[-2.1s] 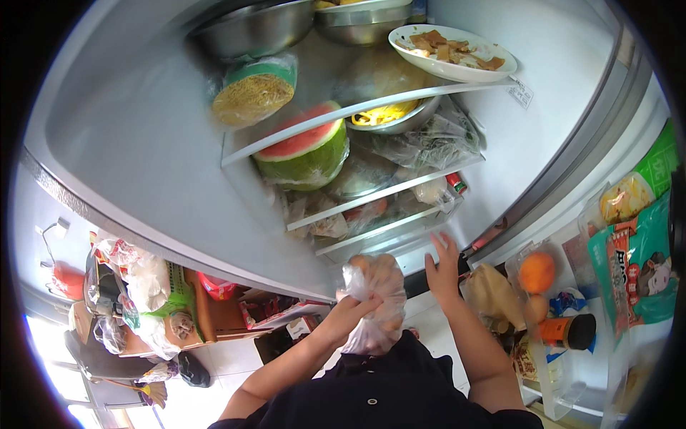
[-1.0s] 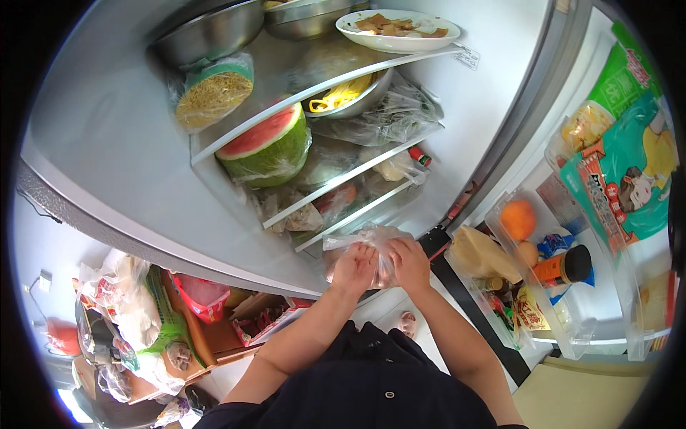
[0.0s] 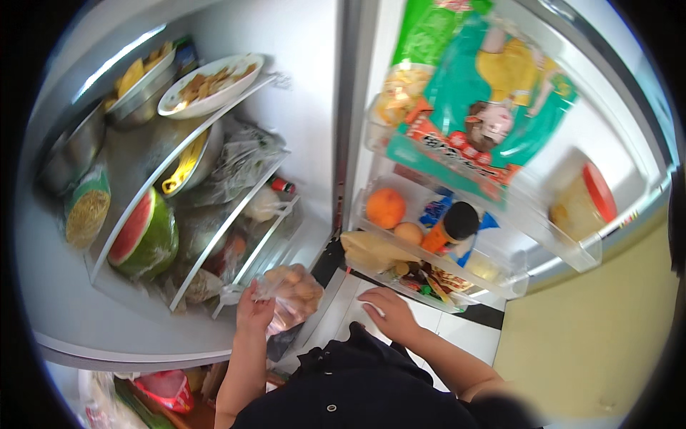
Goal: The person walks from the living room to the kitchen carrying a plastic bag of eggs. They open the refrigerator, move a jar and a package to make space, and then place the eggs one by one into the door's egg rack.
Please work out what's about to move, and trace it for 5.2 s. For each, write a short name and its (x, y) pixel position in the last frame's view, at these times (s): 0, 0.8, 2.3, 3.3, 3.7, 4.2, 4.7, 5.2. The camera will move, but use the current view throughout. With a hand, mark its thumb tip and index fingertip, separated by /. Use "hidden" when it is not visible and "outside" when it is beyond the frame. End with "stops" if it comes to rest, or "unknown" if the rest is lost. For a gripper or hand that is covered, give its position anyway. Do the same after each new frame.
clear plastic bag of eggs: (289, 297) (299, 319) (303, 326) (308, 328) (306, 327) (311, 329) stops
jar with red lid: (582, 204) (582, 204) (637, 269) (506, 265) (517, 282) (513, 267) (498, 255) (494, 254)
left hand: (252, 283)/(257, 279) (263, 305)/(263, 295) (270, 311)/(272, 301) (273, 315)/(273, 306) (277, 314)/(280, 306) (281, 314)/(290, 305) stops
right hand: (366, 308)/(362, 299) (438, 255)/(449, 234) (628, 295)/(664, 264) (491, 282)/(524, 252) (499, 296)/(539, 273) (499, 286)/(536, 256) (490, 270)/(516, 240) (485, 288)/(514, 245)

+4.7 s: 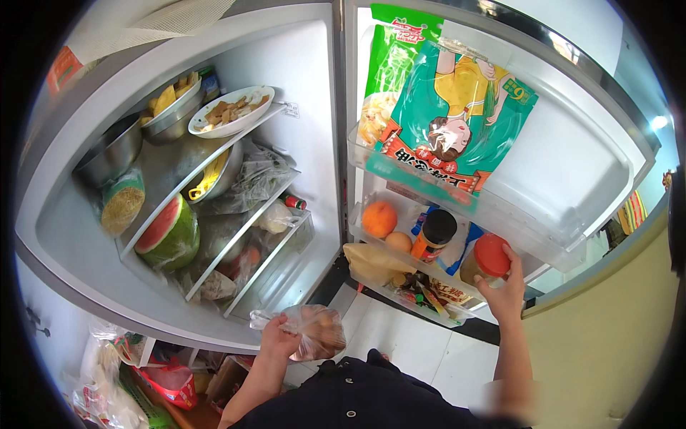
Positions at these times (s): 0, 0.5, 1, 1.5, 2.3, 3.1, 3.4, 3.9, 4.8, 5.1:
clear plastic bag of eggs: (314, 331) (317, 332) (316, 333) (312, 338) (314, 340) (314, 342) (315, 341) (314, 341) (319, 342) (320, 344)
teal noodle package with cartoon figure: (454, 123) (454, 123) (455, 122) (431, 117) (397, 129) (433, 117) (432, 119) (382, 225) (498, 328) (494, 332)
bright green food package: (389, 75) (389, 75) (389, 75) (389, 75) (389, 75) (395, 52) (392, 47) (298, 92) (529, 310) (543, 327)
left hand: (285, 316)/(294, 311) (288, 315)/(297, 309) (291, 315)/(302, 308) (285, 320)/(298, 315) (288, 323)/(300, 318) (286, 323)/(299, 318) (288, 324)/(300, 320) (287, 323)/(298, 318) (295, 324)/(310, 320) (294, 325)/(309, 322)
right hand: (480, 278)/(505, 248) (473, 294)/(497, 251) (482, 134)/(495, 120) (443, 108)/(461, 88) (422, 147)/(429, 129) (463, 106)/(477, 90) (457, 118)/(457, 107) (461, 226)/(466, 200) (513, 331)/(519, 324) (510, 324)/(513, 316)

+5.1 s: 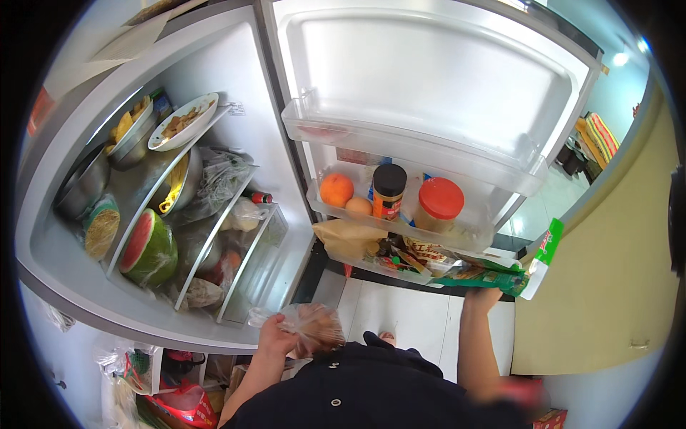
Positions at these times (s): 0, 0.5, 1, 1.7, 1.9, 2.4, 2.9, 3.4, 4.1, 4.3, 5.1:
clear plastic bag of eggs: (313, 329) (307, 327) (309, 323) (320, 313) (320, 311) (322, 307) (318, 313) (313, 308) (310, 297) (311, 292) (325, 299)
teal noodle package with cartoon figure: (482, 280) (464, 263) (431, 262) (434, 252) stops
bright green food package: (531, 263) (516, 259) (448, 260) hidden hidden hidden hidden hidden hidden hidden hidden
dried red chili pepper: (319, 133) (319, 133) (319, 133) (319, 133) (319, 133) (319, 133) (319, 133) (319, 133) (320, 134) (331, 130) (362, 91)
left hand: (284, 315)/(298, 310) (274, 315)/(286, 311) (276, 312)/(288, 307) (289, 300)/(302, 296) (290, 298)/(302, 294) (294, 296)/(308, 292) (293, 298)/(306, 292) (286, 293)/(299, 285) (284, 277)/(293, 270) (285, 273)/(292, 266) (298, 275)/(310, 269)
right hand: (497, 269)/(498, 260) (477, 254)/(476, 248) (437, 264)/(443, 252) (446, 257)/(454, 244) (449, 253)/(450, 244) (447, 287)/(444, 276) (368, 137)/(353, 126) (359, 127)/(355, 125) (347, 136)/(341, 127) (353, 133)/(347, 125) (371, 101)/(373, 104)

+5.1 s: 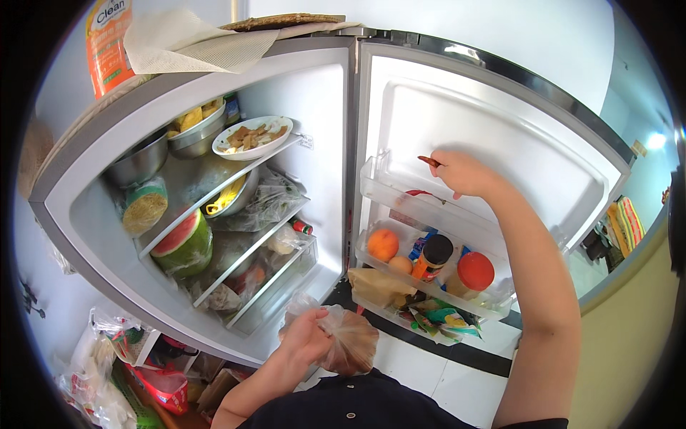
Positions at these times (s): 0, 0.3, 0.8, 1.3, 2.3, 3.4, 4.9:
clear plastic bag of eggs: (344, 339) (346, 341) (346, 345) (347, 347) (346, 346) (345, 346) (286, 336)
dried red chili pepper: (430, 162) (415, 186) (443, 172) (445, 172) (493, 304) (442, 281) hidden
dried red chili pepper: (420, 194) (430, 188) (446, 178) (450, 177) (496, 306) hidden hidden
left hand: (326, 312)/(338, 308) (326, 314)/(338, 310) (327, 318)/(339, 314) (327, 322)/(339, 318) (322, 322)/(329, 318) (323, 324)/(336, 322) (292, 323)/(302, 319)
right hand: (437, 175)/(437, 177) (420, 204)/(416, 192) (448, 183)/(456, 187) (447, 188)/(455, 190) (500, 311)/(504, 306) (455, 291)/(449, 279) (311, 344)/(307, 324)

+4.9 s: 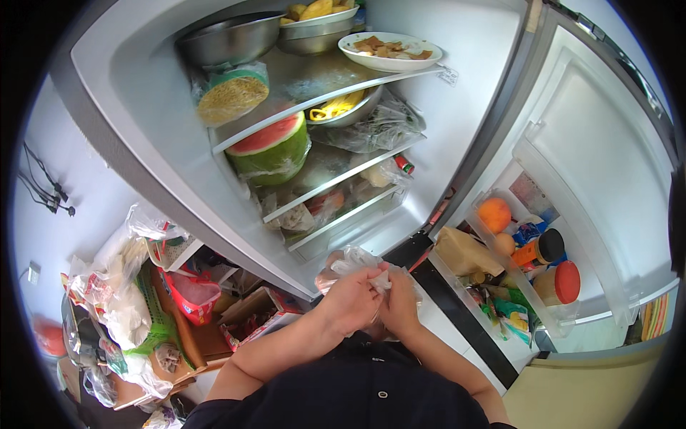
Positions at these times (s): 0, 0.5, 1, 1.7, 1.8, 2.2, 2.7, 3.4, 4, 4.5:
clear plastic bag of eggs: (359, 281) (351, 306) (322, 380) outside outside outside (132, 382) (134, 379) stops
left hand: (376, 271)/(386, 267) (348, 304)/(354, 293) (322, 373)/(319, 365) outside outside outside/(143, 422) (130, 386)/(130, 378) (136, 379)/(139, 377) (137, 378)/(137, 369) (136, 377)/(134, 372)
right hand: (380, 296)/(384, 273) (367, 303)/(360, 284) (330, 358)/(317, 351) outside outside (151, 420)/(142, 413) (137, 378)/(130, 371) (138, 380)/(133, 371) (124, 359)/(127, 356) (142, 379)/(138, 373)

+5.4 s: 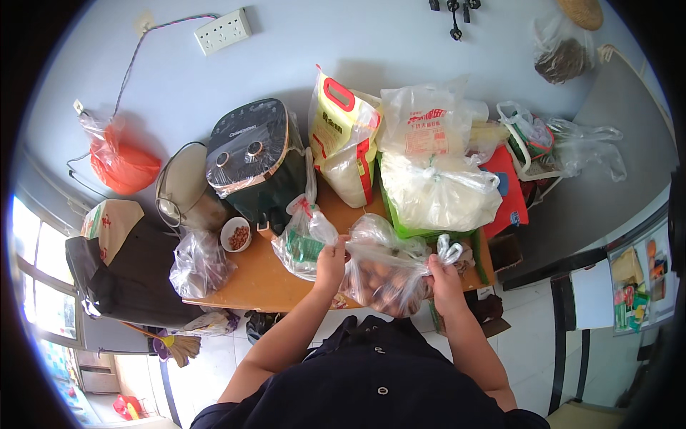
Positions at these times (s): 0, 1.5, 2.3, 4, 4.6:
clear plastic bag of eggs: (386, 279) (386, 276) (374, 272) (482, 400) outside
left hand: (342, 241)/(347, 240) (316, 239)/(324, 236) (304, 250)/(311, 242) (476, 333)/(494, 306) (573, 392)/(579, 384)
right hand: (430, 257)/(424, 263) (454, 263)/(455, 248) (442, 270)/(434, 247) outside/(530, 428) outside

